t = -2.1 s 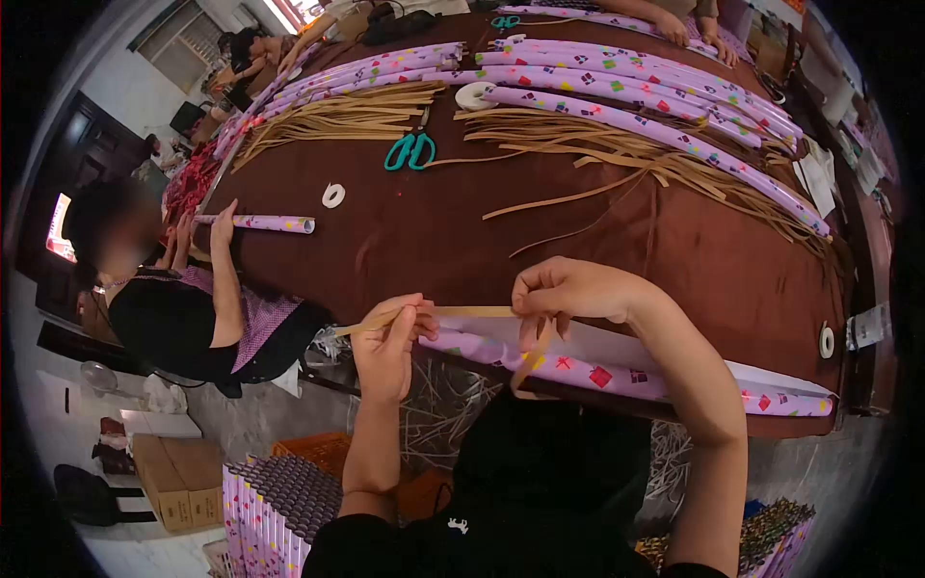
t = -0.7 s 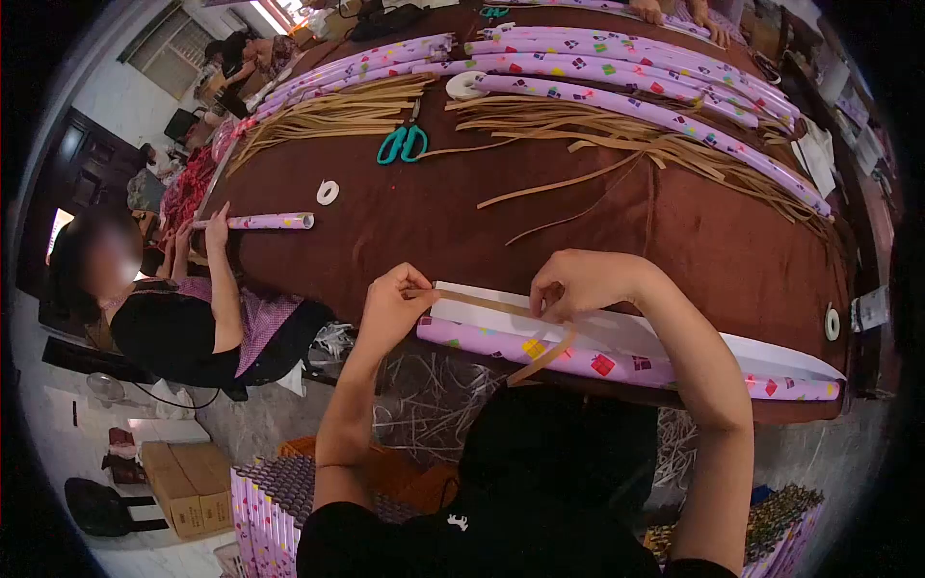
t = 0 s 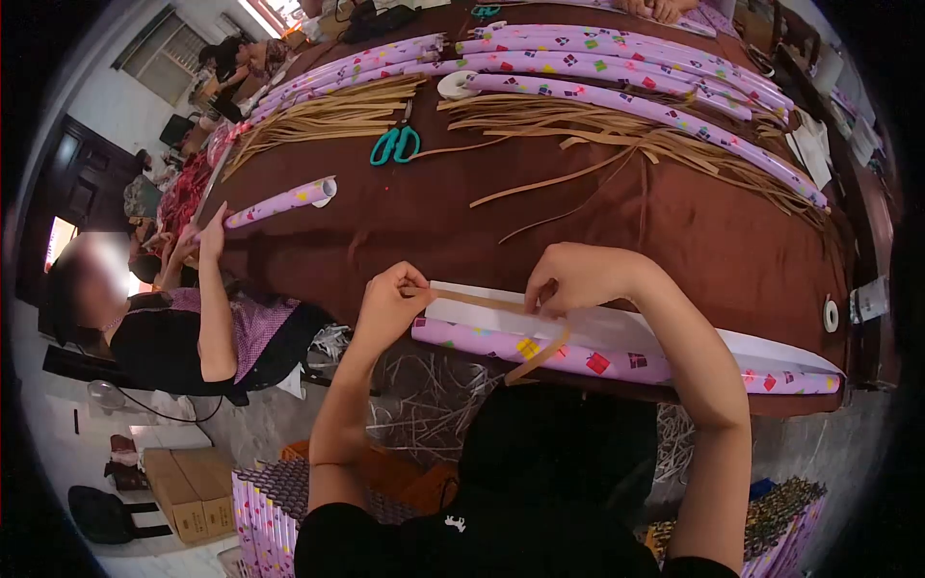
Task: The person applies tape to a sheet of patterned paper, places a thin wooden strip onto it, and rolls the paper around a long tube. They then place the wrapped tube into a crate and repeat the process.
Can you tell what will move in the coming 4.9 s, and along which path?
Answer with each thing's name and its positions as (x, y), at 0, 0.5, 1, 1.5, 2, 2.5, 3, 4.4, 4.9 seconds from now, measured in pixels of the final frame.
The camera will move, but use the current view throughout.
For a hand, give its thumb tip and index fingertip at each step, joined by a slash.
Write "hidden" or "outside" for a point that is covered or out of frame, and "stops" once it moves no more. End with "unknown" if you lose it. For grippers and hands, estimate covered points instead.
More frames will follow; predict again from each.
purple patterned paper roll: (619, 358) (619, 358) (619, 358) (619, 358) (619, 358) (619, 362) (618, 360) (643, 367) (671, 371)
thin tan strip: (546, 314) (551, 310) (553, 309) (554, 309) (555, 310) (558, 310) (574, 315) (647, 325) (677, 332)
left hand: (431, 292)/(421, 288) (430, 294)/(425, 289) (432, 293)/(427, 288) (432, 292)/(427, 289) (429, 292)/(416, 278) (527, 338)/(525, 316) (525, 335)/(527, 307) (547, 352)/(541, 318) (656, 373)/(651, 334)
right hand: (548, 316)/(531, 308) (557, 314)/(542, 308) (557, 313)/(540, 307) (560, 315)/(544, 308) (560, 314)/(542, 308) (559, 315)/(541, 307) (561, 324)/(550, 295) (682, 335)/(696, 340) (683, 332)/(702, 337)

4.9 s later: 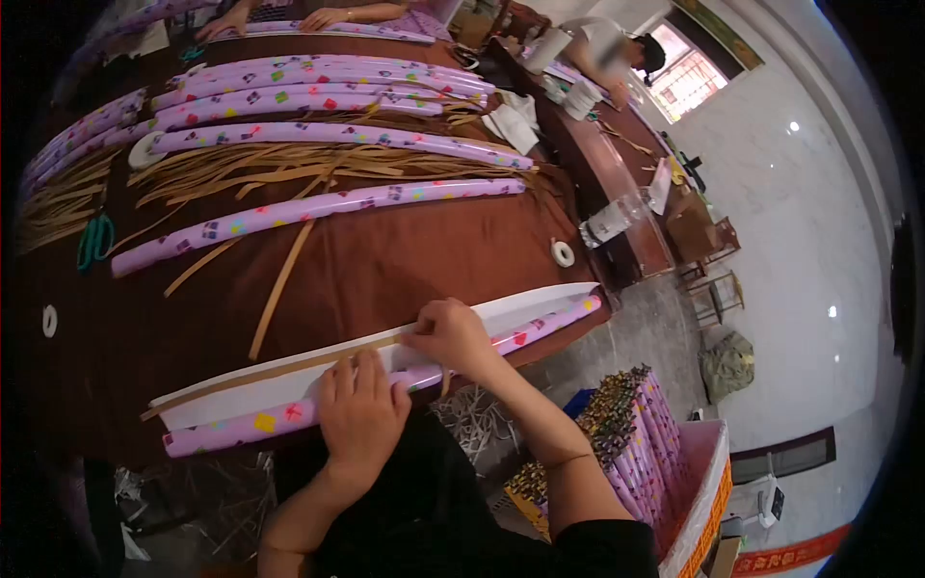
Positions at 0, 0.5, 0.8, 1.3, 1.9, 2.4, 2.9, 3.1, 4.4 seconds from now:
purple patterned paper roll: (412, 374) (418, 372) (417, 373) (432, 366) (441, 363) (440, 363) (440, 362) (437, 362) (398, 371)
thin tan strip: (397, 340) (406, 337) (407, 336) (425, 330) (431, 329) (421, 332) (430, 327) (425, 329) (383, 353)
right hand: (405, 336)/(427, 332) (465, 339)/(463, 335) (576, 319)/(570, 319) (589, 286)/(586, 285) (567, 285)/(572, 287) (566, 285)/(572, 288) (569, 281)/(586, 270) (576, 280)/(589, 271) (428, 344)/(427, 331)

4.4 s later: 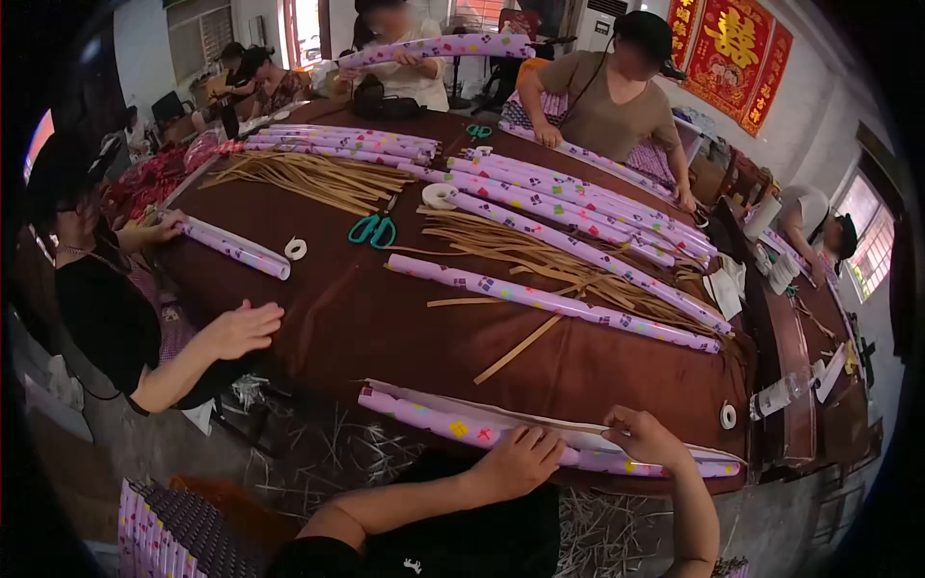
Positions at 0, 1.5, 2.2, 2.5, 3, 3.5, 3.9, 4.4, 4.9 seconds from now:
purple patterned paper roll: (567, 451) (548, 439) (540, 435) (533, 428) stops
thin tan strip: (571, 426) (550, 415) (540, 409) stops
left hand: (556, 471)/(559, 439) (535, 453)/(543, 429) (532, 454)/(531, 439) (492, 436)/(498, 421) (363, 346)/(346, 321) (363, 346)/(354, 342) (363, 344)/(358, 330) (365, 345)/(362, 338) (364, 341)/(365, 331)
right hand: (604, 436)/(608, 426) (557, 435)/(561, 414) (550, 438)/(545, 426) (551, 428)/(555, 423) stops

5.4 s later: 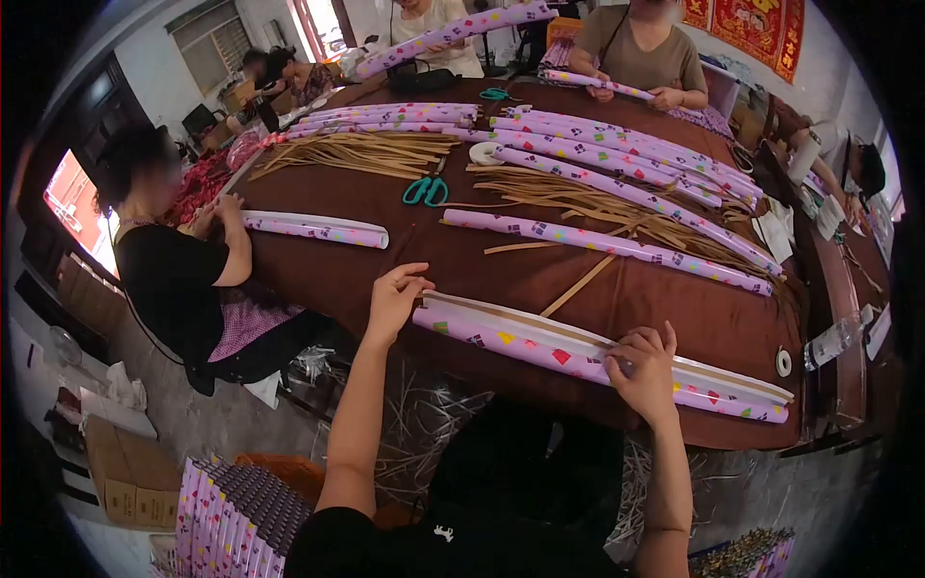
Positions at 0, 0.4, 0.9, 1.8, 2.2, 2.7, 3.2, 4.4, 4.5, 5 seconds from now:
purple patterned paper roll: (596, 361) (595, 361) (595, 362) (593, 362) (599, 362) (599, 371) (606, 371) stops
left hand: (420, 280)/(425, 264) (416, 285)/(425, 271) (416, 290)/(425, 278) (421, 292)/(428, 281) (424, 285)/(425, 270) (563, 394)/(595, 355) (579, 384)/(620, 329) (585, 388)/(591, 365) (585, 388)/(590, 367) (580, 377)/(591, 361)
right hand: (610, 359)/(613, 356) (611, 361)/(615, 357) (611, 360)/(614, 356) (611, 360)/(614, 357) (610, 361)/(614, 357) (610, 365)/(615, 358) (611, 369)/(613, 360) (620, 394)/(637, 369) (628, 403)/(647, 378) (638, 401)/(652, 383)

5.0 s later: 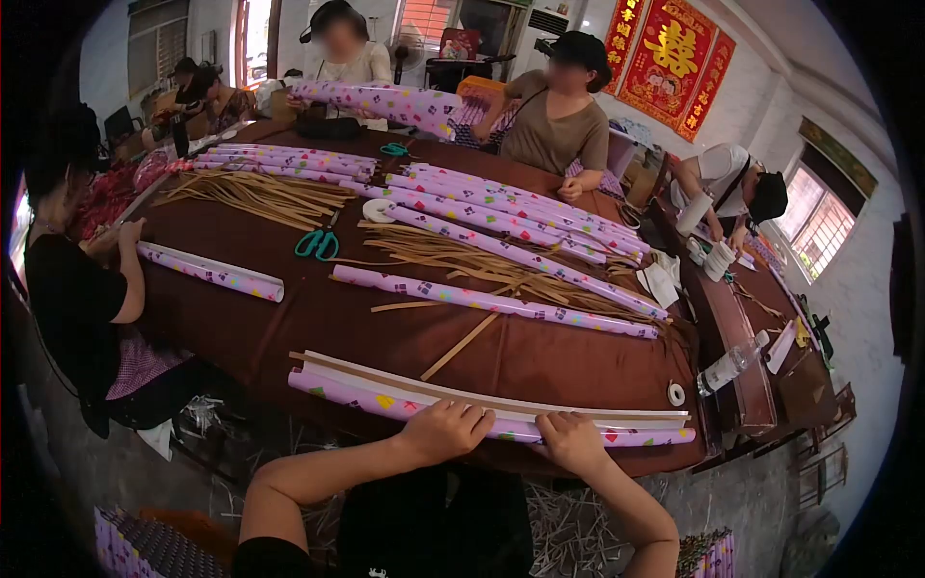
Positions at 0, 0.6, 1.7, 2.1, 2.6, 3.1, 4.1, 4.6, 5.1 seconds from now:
purple patterned paper roll: (499, 425) (501, 421) (491, 421) (499, 421) (514, 426) (529, 426) stops
left hand: (472, 428)/(481, 413) (481, 424)/(488, 400) (481, 439)/(483, 416) (475, 431)/(480, 415) (485, 424)/(510, 398) (470, 428)/(504, 404) (478, 421)/(504, 402) stops
right hand: (532, 446)/(544, 428) (525, 441)/(542, 422) (544, 406)/(556, 376) (551, 425)/(548, 414) (550, 438)/(540, 417) (549, 443)/(539, 413) (684, 423)/(678, 429) (684, 428)/(678, 435) (680, 435)/(676, 445)

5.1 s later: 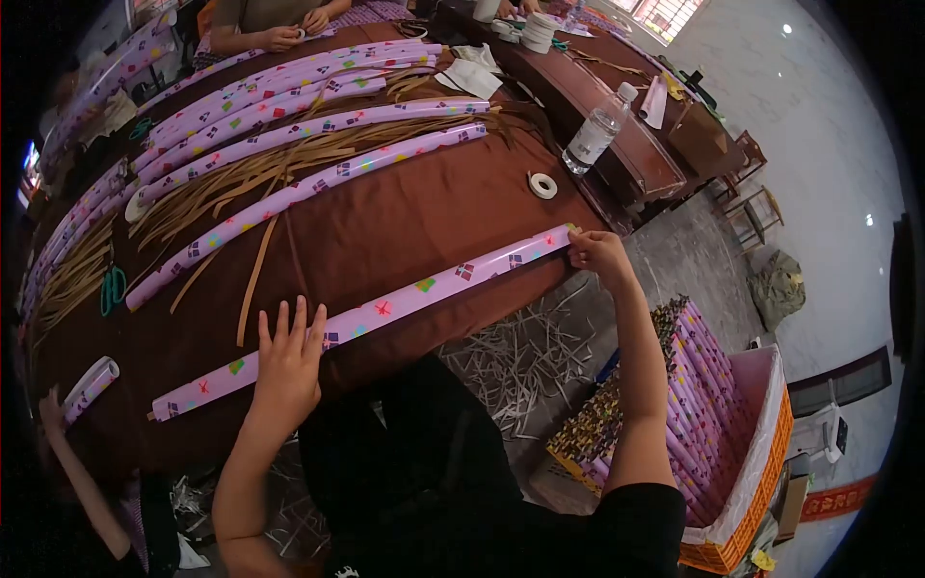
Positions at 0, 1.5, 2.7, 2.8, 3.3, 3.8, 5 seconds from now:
left hand: (303, 356)/(319, 308) (326, 344)/(324, 316) (328, 332)/(319, 306) (329, 331)/(320, 307) (324, 328)/(324, 310) (392, 297)/(359, 267) (401, 286)/(363, 253)
right hand: (571, 231)/(572, 244) (460, 289)/(444, 308) (455, 323)/(436, 308) (454, 337)/(447, 311) (476, 289)/(437, 278) (474, 294)/(435, 286) (566, 227)/(573, 205)

